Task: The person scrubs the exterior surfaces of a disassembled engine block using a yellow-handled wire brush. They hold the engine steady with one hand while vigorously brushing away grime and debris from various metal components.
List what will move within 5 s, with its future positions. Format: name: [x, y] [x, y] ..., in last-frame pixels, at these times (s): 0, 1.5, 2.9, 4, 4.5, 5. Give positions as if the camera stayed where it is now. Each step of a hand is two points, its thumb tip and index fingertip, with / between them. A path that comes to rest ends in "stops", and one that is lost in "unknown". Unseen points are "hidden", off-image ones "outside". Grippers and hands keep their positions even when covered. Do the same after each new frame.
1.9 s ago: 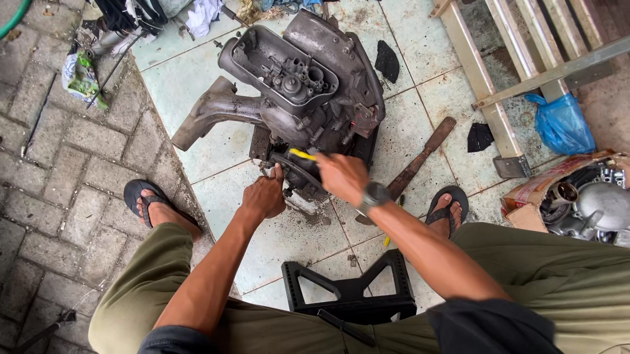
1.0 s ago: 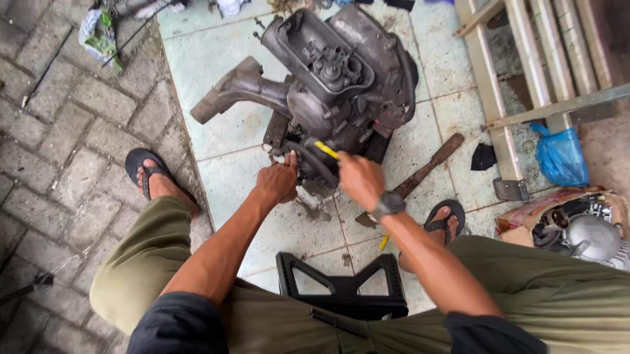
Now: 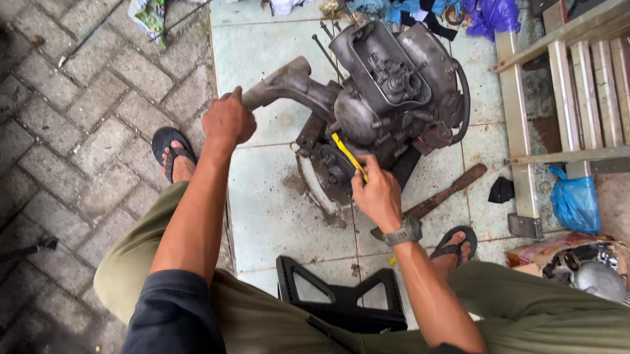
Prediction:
yellow-handled wire brush: [348, 154] [329, 144] [426, 164] [397, 146] [355, 162] [338, 145]
grey metal engine block: [379, 106] [392, 124] [373, 123] [361, 102] [373, 105] [370, 105]
left hand: [245, 113]/[242, 91] [270, 138]/[256, 133] [266, 152]/[249, 152] [292, 189]/[277, 199] [315, 209]/[298, 217] [278, 201]/[262, 204]
right hand: [360, 176]/[358, 163] [334, 168]/[337, 152] [388, 169]/[413, 177] [389, 159]/[394, 161] [355, 183]/[358, 174] [344, 169]/[342, 158]

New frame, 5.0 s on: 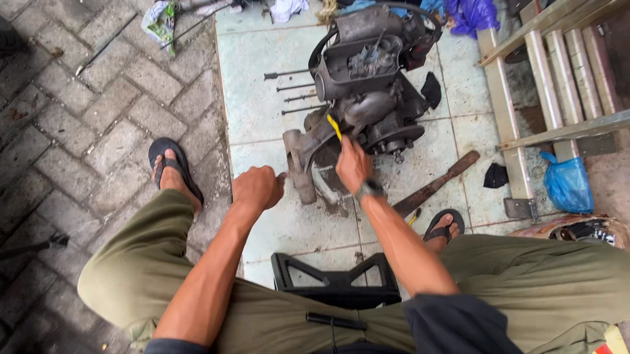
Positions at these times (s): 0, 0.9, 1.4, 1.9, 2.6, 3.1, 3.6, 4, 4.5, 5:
yellow-handled wire brush: [337, 129] [347, 146] [340, 136] [320, 165] [328, 158] [329, 153] [331, 128] [319, 132] [336, 118] [331, 122]
left hand: [283, 178]/[268, 183] [270, 143]/[261, 143] [263, 141]/[257, 142] [249, 133]/[247, 133] [247, 132]/[245, 130] [247, 132]/[244, 129] [245, 132]/[243, 128] [259, 137]/[259, 133] [271, 138]/[269, 135] [281, 151]/[276, 145]
right hand: [343, 151]/[340, 142] [358, 168]/[355, 159] [347, 155]/[347, 147] [341, 173]/[338, 176] [343, 171]/[343, 173] [343, 167]/[339, 164] [344, 145]/[341, 134] [334, 150]/[326, 141] [345, 143]/[345, 129] [337, 145]/[336, 141]

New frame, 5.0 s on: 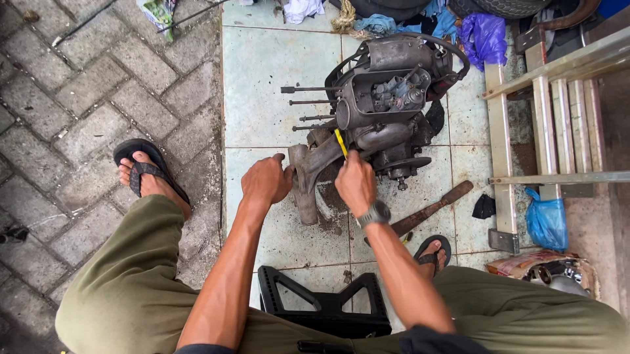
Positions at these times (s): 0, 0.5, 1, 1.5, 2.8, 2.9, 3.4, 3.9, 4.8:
yellow-handled wire brush: [342, 144] [342, 139] [325, 156] [360, 165] [359, 162] [350, 161] [354, 161] [349, 169] [343, 169]
left hand: [289, 171]/[282, 161] [294, 173]/[287, 164] [289, 171]/[283, 164] [291, 174]/[285, 167] [294, 173]/[290, 153] [297, 174]/[293, 154] [296, 186]/[298, 166] [294, 186]/[297, 166] [291, 182]/[292, 166]
right hand: [345, 168]/[344, 163] [342, 158]/[340, 151] [333, 179]/[330, 174] [359, 185]/[359, 182] [356, 174]/[357, 173] [344, 174]/[344, 172] [344, 174]/[345, 172] [345, 187]/[346, 184] [350, 189]/[349, 182]

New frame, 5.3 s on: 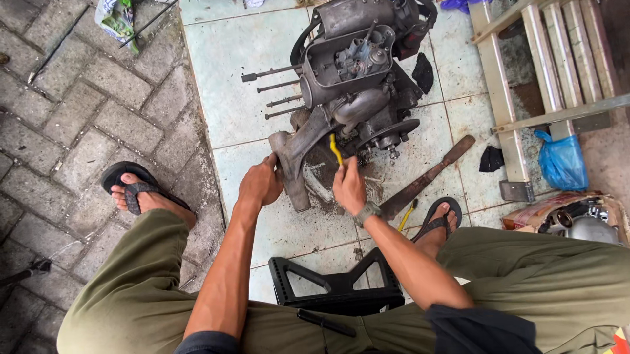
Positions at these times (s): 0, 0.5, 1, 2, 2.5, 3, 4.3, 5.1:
yellow-handled wire brush: [336, 151] [329, 154] [326, 151] [327, 151] [333, 147] [328, 158] [329, 162] [338, 129]
right hand: [340, 170]/[339, 166] [333, 175]/[331, 170] [324, 172]/[324, 169] [324, 168]/[325, 165] [333, 164]/[333, 161] [331, 173]/[331, 169] [341, 183]/[340, 175] [353, 151]/[347, 137]

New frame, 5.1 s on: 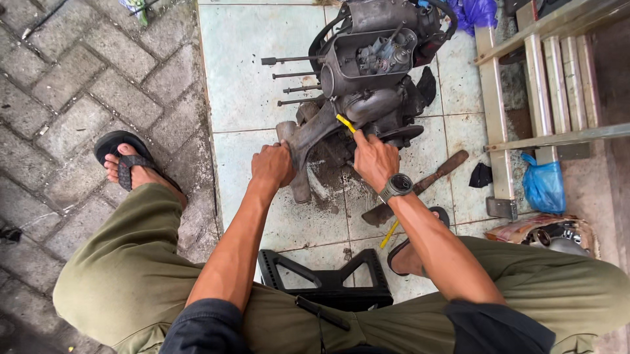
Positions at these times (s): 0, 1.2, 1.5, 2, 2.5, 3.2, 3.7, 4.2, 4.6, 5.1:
yellow-handled wire brush: [348, 125] [348, 121] [355, 127] [390, 120] [390, 121] [358, 125] [384, 126] [401, 122] [410, 116] [390, 123]
grey metal engine block: [368, 87] [368, 88] [367, 84] [368, 86] [366, 88] [360, 88] [358, 89] [356, 88] [353, 88] [347, 90]
left hand: [286, 158]/[282, 144] [286, 154]/[283, 144] [285, 153]/[283, 145] [286, 154]/[283, 148] [306, 166]/[280, 146] [307, 171]/[281, 143] [304, 171]/[279, 143] stops
right hand: [360, 148]/[356, 133] [361, 146]/[356, 131] [367, 152]/[365, 139] [399, 129]/[403, 125] [394, 122]/[407, 127] [359, 129]/[374, 130] [386, 126]/[401, 129] [401, 122]/[416, 128] [421, 119]/[428, 126] [389, 133]/[389, 132]

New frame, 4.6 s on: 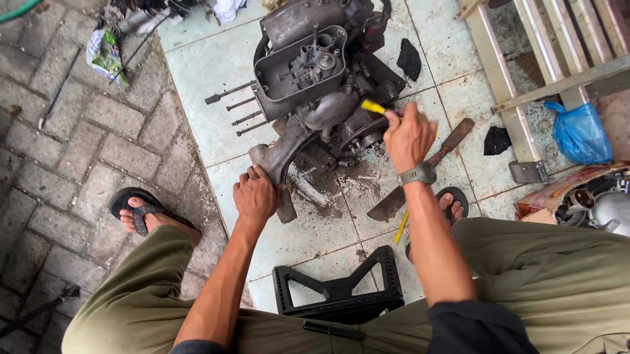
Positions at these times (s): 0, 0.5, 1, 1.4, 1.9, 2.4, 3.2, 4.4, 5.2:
yellow-handled wire brush: [378, 109] [357, 123] [362, 116] [357, 119] [349, 125] [362, 113] [375, 94] [347, 108] [331, 113]
grey metal engine block: [316, 94] [312, 96] [307, 90] [299, 94] [300, 94] [301, 93] [307, 91] [316, 87] [320, 93]
right hand: [390, 109]/[401, 114] [358, 134]/[359, 132] [358, 128]/[356, 128] [354, 133]/[351, 137] [343, 141]/[344, 138] [356, 129]/[355, 130] [377, 106]/[376, 106] [352, 126]/[349, 125] [333, 134]/[334, 133]

